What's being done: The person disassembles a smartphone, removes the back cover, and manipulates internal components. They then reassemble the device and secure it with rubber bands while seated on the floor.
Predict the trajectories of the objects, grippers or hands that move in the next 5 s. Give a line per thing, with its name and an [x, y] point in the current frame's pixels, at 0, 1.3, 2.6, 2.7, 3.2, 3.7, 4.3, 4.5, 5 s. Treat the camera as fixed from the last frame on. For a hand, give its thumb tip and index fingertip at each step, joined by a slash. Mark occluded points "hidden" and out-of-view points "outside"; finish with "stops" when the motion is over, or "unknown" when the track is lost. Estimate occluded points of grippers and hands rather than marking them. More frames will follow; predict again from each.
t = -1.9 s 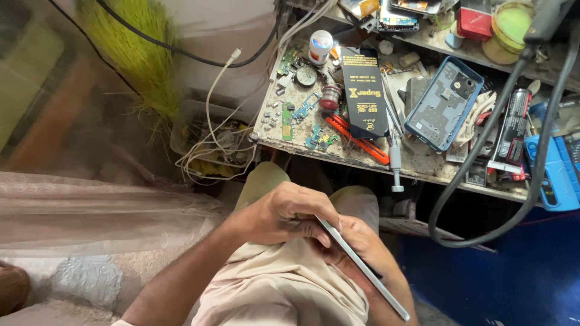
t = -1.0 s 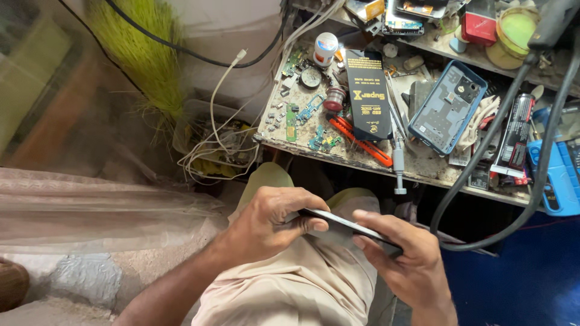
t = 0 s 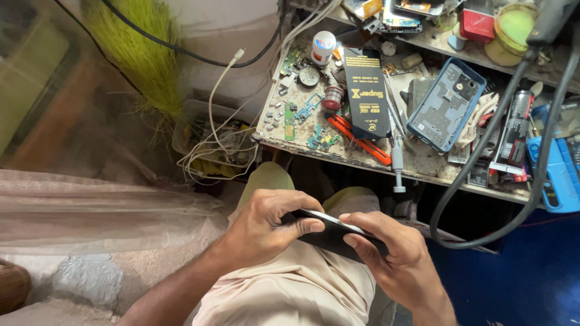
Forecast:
smartphone with black screen and no back cover: [337, 235] [328, 230] [320, 217] [319, 219] [322, 226] [318, 208] [317, 208] [319, 217] [326, 225]
left hand: [321, 228]/[316, 214] [312, 225]/[315, 209] [307, 215]/[319, 203] [308, 222]/[320, 207] [315, 230]/[324, 214] [310, 209]/[320, 192] [308, 211]/[315, 195] [311, 218]/[319, 199] [315, 229]/[324, 213]
right hand: [347, 241]/[346, 218] [361, 246]/[360, 216] [357, 220]/[353, 202] [357, 221]/[354, 201] [359, 216]/[356, 195] [360, 214]/[351, 199] [333, 220]/[338, 211] [334, 218]/[337, 210] [344, 216]/[344, 208]

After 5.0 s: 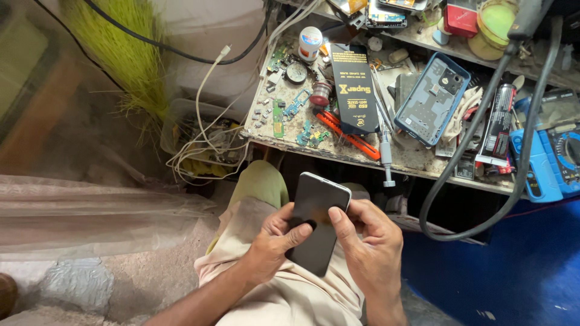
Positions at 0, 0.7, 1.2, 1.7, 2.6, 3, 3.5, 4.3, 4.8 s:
smartphone with black screen and no back cover: [317, 224] [314, 210] [307, 217] [320, 231] [312, 245] [309, 249] [303, 217] [288, 191] [287, 195]
left hand: [306, 228]/[315, 212] [291, 224]/[311, 203] [275, 187]/[291, 189] [292, 196]/[301, 183] [317, 214]/[323, 204] [312, 211]/[320, 202] [295, 181]/[297, 163] [263, 157]/[257, 139] [266, 172]/[265, 146]
right hand: [334, 214]/[334, 206] [348, 231]/[335, 213] [346, 238]/[332, 224] [342, 242]/[307, 235] [340, 221]/[343, 195] [331, 212]/[330, 199] [338, 213]/[332, 190] [320, 235]/[311, 224] [324, 237]/[315, 225]

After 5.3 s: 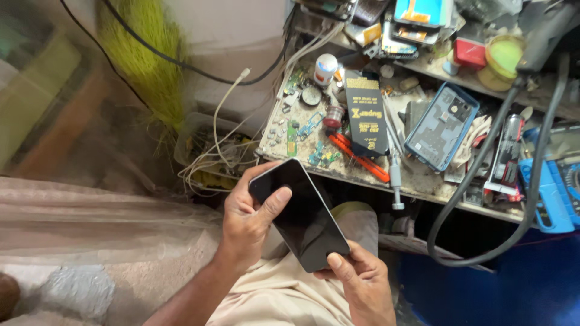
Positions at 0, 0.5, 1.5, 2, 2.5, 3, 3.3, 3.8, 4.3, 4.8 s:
smartphone with black screen and no back cover: [299, 216] [311, 199] hidden hidden [220, 201] [240, 218] [241, 219] [255, 191] [250, 184] [251, 179]
yellow rubber band: hidden hidden hidden hidden hidden hidden [312, 122] [312, 122] [315, 120] [328, 102]
bunch of colorful rubber bands: hidden hidden hidden hidden outside [313, 112] [308, 124] [325, 122] [318, 147] [318, 147]
left hand: [285, 193]/[281, 167] [314, 196]/[311, 163] unknown
right hand: [334, 259]/[326, 243] [337, 240]/[333, 223] outside outside outside [325, 110]/[323, 105] [315, 108]/[315, 98] [334, 109]/[329, 108] [320, 124]/[322, 117] [333, 100]/[336, 111]

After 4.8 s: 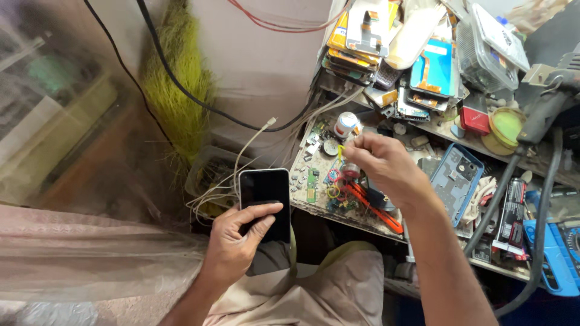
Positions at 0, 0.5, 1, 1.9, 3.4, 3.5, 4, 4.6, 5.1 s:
smartphone with black screen and no back cover: [266, 220] [303, 215] [292, 227] [329, 291] [302, 293] [300, 285] [296, 272] [292, 269] [294, 267]
yellow rubber band: [341, 152] [318, 213] [312, 234] [301, 293] hidden hidden [353, 268] [347, 271] hidden
left hand: [272, 220]/[279, 206] [315, 214]/[315, 200] [304, 230]/[304, 221] [322, 272]/[327, 231] [256, 323]/[271, 305] [256, 304]/[269, 292] [257, 267]/[263, 235] [258, 265]/[259, 235] [271, 271]/[261, 227]
right hand: [346, 150]/[347, 160] [324, 209]/[321, 213] [320, 242]/[315, 246] [335, 297]/[304, 291] [364, 276]/[345, 264] [360, 278]/[349, 267] [349, 284]/[348, 267] [343, 280]/[340, 270] [340, 274]/[337, 267]

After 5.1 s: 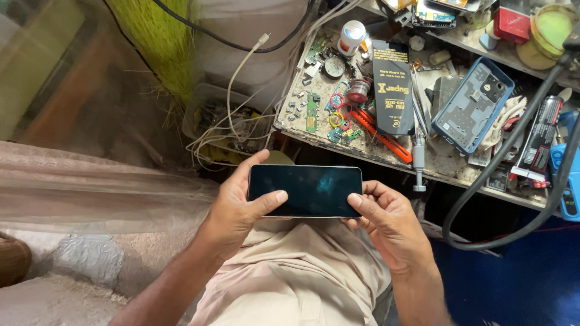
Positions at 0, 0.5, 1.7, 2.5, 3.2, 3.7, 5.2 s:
smartphone with black screen and no back cover: [304, 191] [307, 192] [294, 228] [295, 238] stops
yellow rubber band: hidden hidden [350, 221] [339, 232] [335, 234] [344, 236] [344, 244]
left hand: [280, 194]/[268, 152] [278, 200]/[266, 145] [271, 244]/[285, 221] [271, 253]/[288, 233] [272, 258]/[288, 240] [269, 260]/[289, 242] [264, 263]/[284, 248]
right hand: [355, 197]/[352, 192] [356, 198]/[351, 191] [331, 250]/[345, 230] [325, 255]/[336, 239] [323, 257]/[335, 244] [321, 264]/[342, 247] [328, 266]/[340, 251]

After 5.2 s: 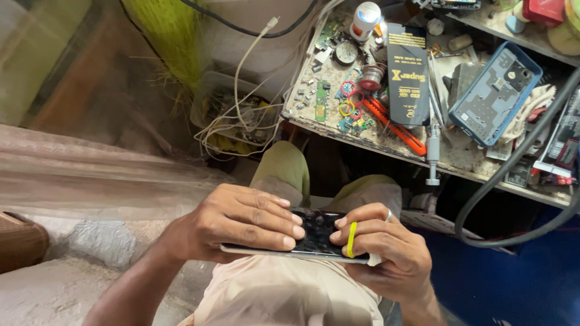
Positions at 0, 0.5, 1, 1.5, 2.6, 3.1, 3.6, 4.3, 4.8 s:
smartphone with black screen and no back cover: [301, 237] [298, 237] [299, 236] [314, 230] [314, 190] [323, 198] [321, 202] [289, 165] [300, 197]
yellow rubber band: [352, 240] [350, 232] [349, 229] [366, 224] [355, 206] [350, 181] [334, 206] [289, 163] [308, 197]
left hand: [268, 258]/[289, 244] [275, 251]/[290, 233] [277, 248]/[291, 229] [288, 241]/[293, 222] [314, 169]/[312, 159] [327, 198]/[321, 183] [327, 204]/[319, 188] [271, 152]/[258, 128] [257, 181]/[264, 136]
right hand: [335, 263]/[348, 247] [333, 253]/[348, 242] [335, 254]/[349, 240] [352, 249]/[363, 236] [361, 216]/[357, 203] [348, 197]/[359, 165] [327, 230]/[324, 219] [331, 221]/[322, 204] [357, 219]/[367, 193]

